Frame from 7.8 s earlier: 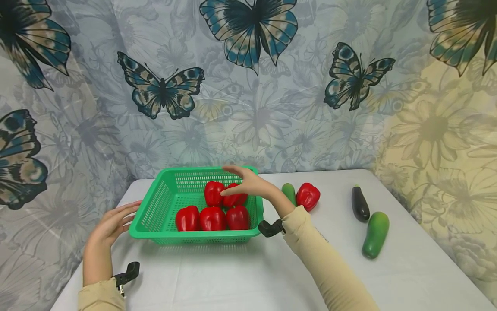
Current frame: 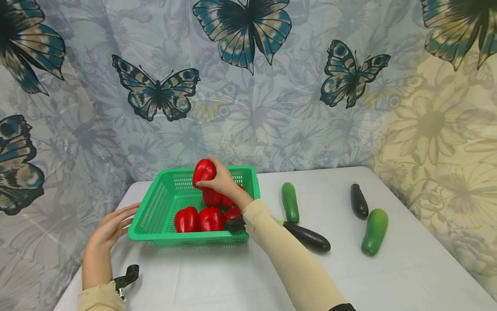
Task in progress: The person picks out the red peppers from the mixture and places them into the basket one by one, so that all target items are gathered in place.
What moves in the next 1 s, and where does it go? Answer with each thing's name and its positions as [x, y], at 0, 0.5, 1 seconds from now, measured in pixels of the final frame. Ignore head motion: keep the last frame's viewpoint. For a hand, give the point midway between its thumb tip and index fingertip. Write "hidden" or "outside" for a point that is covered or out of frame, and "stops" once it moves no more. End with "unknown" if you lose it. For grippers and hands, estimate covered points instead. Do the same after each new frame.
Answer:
red bell pepper: [204, 174] [196, 181] [189, 189]
right hand: [211, 169] [201, 177] [194, 186]

